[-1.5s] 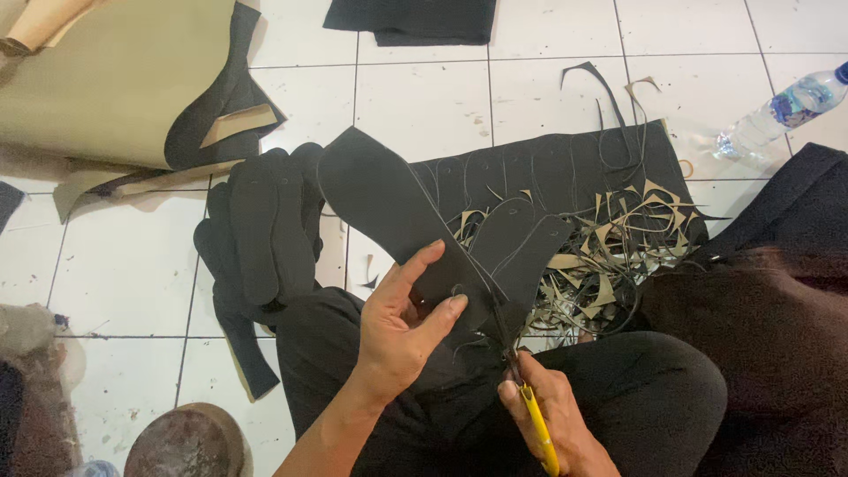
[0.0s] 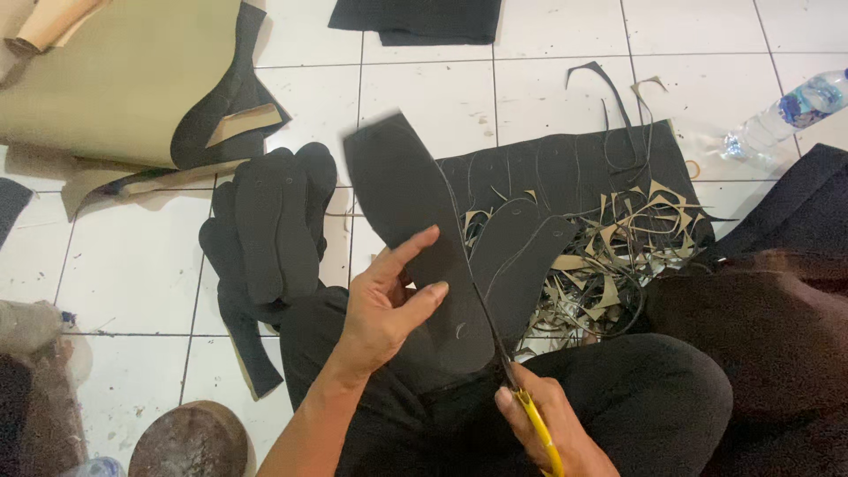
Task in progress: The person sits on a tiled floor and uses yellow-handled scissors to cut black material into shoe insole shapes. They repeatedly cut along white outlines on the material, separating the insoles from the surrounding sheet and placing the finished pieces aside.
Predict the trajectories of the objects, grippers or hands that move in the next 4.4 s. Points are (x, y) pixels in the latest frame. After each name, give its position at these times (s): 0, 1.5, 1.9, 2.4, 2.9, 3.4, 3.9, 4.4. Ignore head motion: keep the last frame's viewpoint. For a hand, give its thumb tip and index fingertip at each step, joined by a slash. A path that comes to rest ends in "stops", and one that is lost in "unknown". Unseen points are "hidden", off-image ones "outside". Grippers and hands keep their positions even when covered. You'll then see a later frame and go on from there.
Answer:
yellow-handled scissors: (514, 382) (536, 400) (538, 405) (531, 386) (522, 372) (528, 366) (531, 368) (540, 364)
black insole: (421, 238) (468, 285) (460, 301) (480, 331) (462, 330) (476, 351) (469, 350) (475, 363)
left hand: (443, 295)/(434, 240) (489, 343)/(488, 286) (470, 326)/(463, 269) (473, 323)/(463, 269) (458, 310)/(452, 265) (476, 329)/(467, 275) (471, 333)/(467, 279) (482, 355)/(487, 300)
right hand: (498, 395)/(497, 398) (493, 381)/(481, 358) (509, 419)/(483, 374) (488, 390)/(489, 332) (506, 380)/(498, 381) (514, 371)/(489, 347) (515, 375)/(508, 382) (523, 366)/(499, 350)

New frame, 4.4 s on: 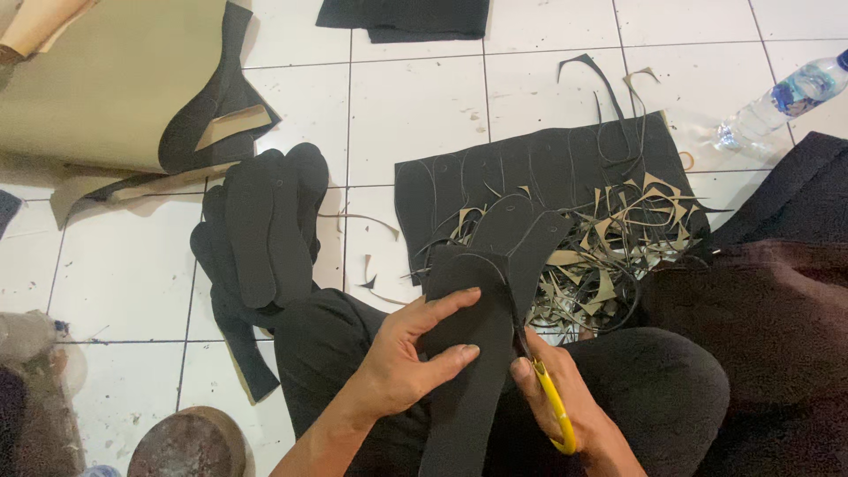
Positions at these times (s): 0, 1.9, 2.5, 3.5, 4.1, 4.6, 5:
black insole: (466, 364) (387, 329) (391, 305) (384, 272) (414, 238) (406, 244) (405, 239)
left hand: (474, 357)/(477, 300) (374, 295)/(409, 276) (450, 343)/(473, 324) (458, 315)/(465, 329) (453, 295)/(397, 274) (488, 312)/(461, 275) (484, 315)/(457, 270)
right hand: (517, 366)/(493, 350) (531, 360)/(533, 383) (511, 368)/(488, 328) (522, 373)/(511, 378) (508, 356)/(497, 377) (513, 364)/(489, 332) (519, 366)/(502, 368)

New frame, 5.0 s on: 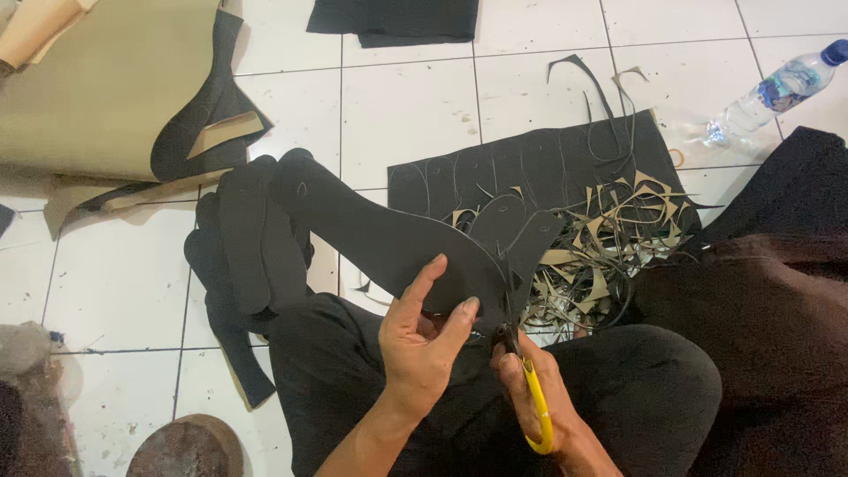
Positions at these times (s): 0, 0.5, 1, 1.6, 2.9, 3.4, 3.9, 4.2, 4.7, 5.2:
yellow-handled scissors: (522, 358) (525, 361) (522, 366) (520, 357) (549, 355) (566, 307) (535, 308) (531, 299) (523, 299) (601, 263)
black insole: (392, 241) (398, 234) (404, 231) (417, 230) (418, 231) (371, 238) (343, 240) (238, 232) (232, 245) (232, 245)
left hand: (472, 314)/(444, 270) (459, 313)/(442, 262) (442, 305)/(436, 261) (456, 320)/(443, 263) (424, 319)/(435, 292) (368, 322)/(378, 301) (338, 311)/(344, 289) (244, 299)/(229, 276) (266, 349)/(257, 332) (424, 289)/(409, 273)
right hand: (509, 365)/(493, 368) (507, 368)/(499, 375) (505, 373)/(502, 378) (502, 364)/(484, 341) (526, 354)/(550, 368) (550, 318)/(575, 343) (519, 321)/(554, 337) (520, 320)/(551, 335) (510, 325)/(534, 328) (566, 281)/(571, 283)

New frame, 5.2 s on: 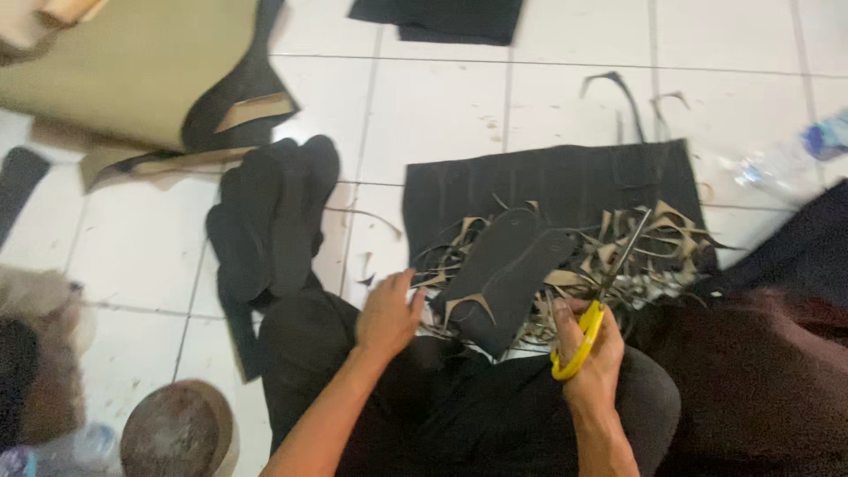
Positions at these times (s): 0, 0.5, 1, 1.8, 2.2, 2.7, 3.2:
yellow-handled scissors: (599, 302) (578, 292) (573, 309) (512, 406) (476, 431) (484, 427) (476, 429)
black insole with white outline: (488, 258) (490, 258) (475, 261) (360, 252) (375, 250) (399, 263) (394, 267)
black rough-cut insole blank: (519, 289) (517, 286) (512, 256) (441, 242) (465, 231) (491, 255) (487, 258)
left hand: (422, 297)/(411, 278) (477, 303)/(460, 279) (451, 296)/(450, 275) (399, 330)/(390, 278) (415, 333)/(414, 274) (430, 359)/(432, 291) (422, 335)/(425, 277)
right hand: (562, 314)/(566, 316) (549, 305)/(548, 312) (559, 319)/(554, 335) (494, 403)/(488, 410) (467, 455)/(480, 418) (467, 431)/(461, 445) (457, 445)/(462, 462)

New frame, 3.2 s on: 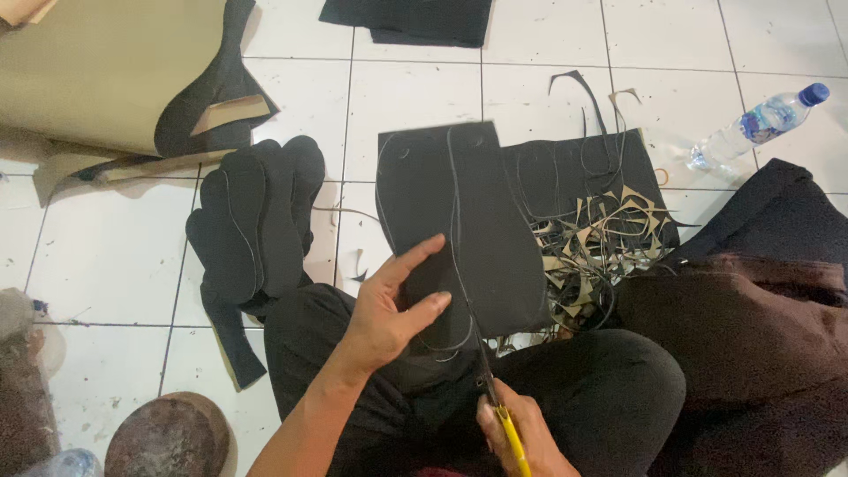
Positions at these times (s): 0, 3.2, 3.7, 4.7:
yellow-handled scissors: (494, 395) hidden (516, 392) (511, 373)
black insole with white outline: (421, 241) (466, 337) (470, 351) (455, 363)
black rough-cut insole blank: (498, 232) (518, 274) (530, 282) (520, 274)
left hand: (447, 304)/(445, 252) (450, 314)/(437, 261) (464, 328)/(455, 273) (460, 348)/(464, 290)

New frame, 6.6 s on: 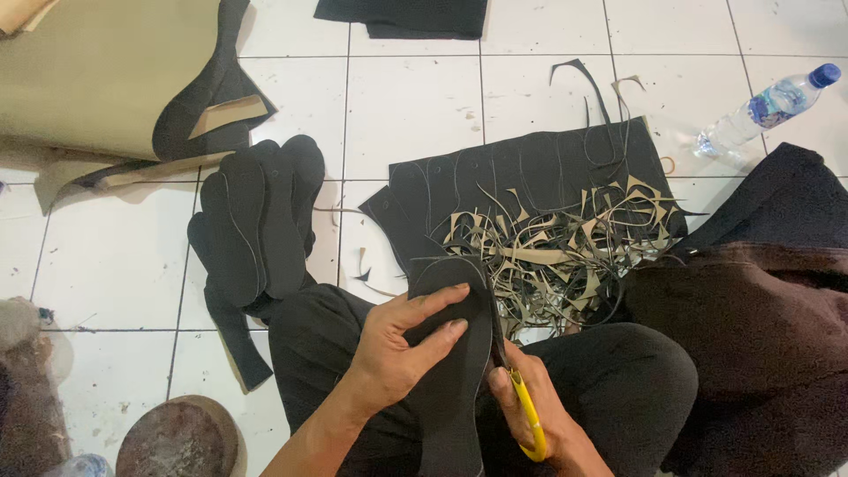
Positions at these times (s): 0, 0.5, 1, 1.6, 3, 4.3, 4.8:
yellow-handled scissors: (510, 368) (515, 361) (521, 364) (528, 370) (523, 356) (494, 362) (507, 363)
black insole with white outline: (450, 368) (444, 378) (422, 384) (393, 391) (372, 305) (360, 226) (375, 228)
left hand: (460, 334)/(467, 298) (465, 344)/(476, 310) (456, 351)/(474, 319) (439, 358)/(464, 330) (467, 317)/(463, 307) (460, 297)/(435, 260) (462, 309)/(441, 263)
right hand: (496, 375)/(468, 350) (498, 373)/(473, 336) (504, 373)/(497, 372) (512, 382)/(529, 397) (510, 365)/(496, 371) (478, 372)/(471, 379) (493, 367)/(482, 372)

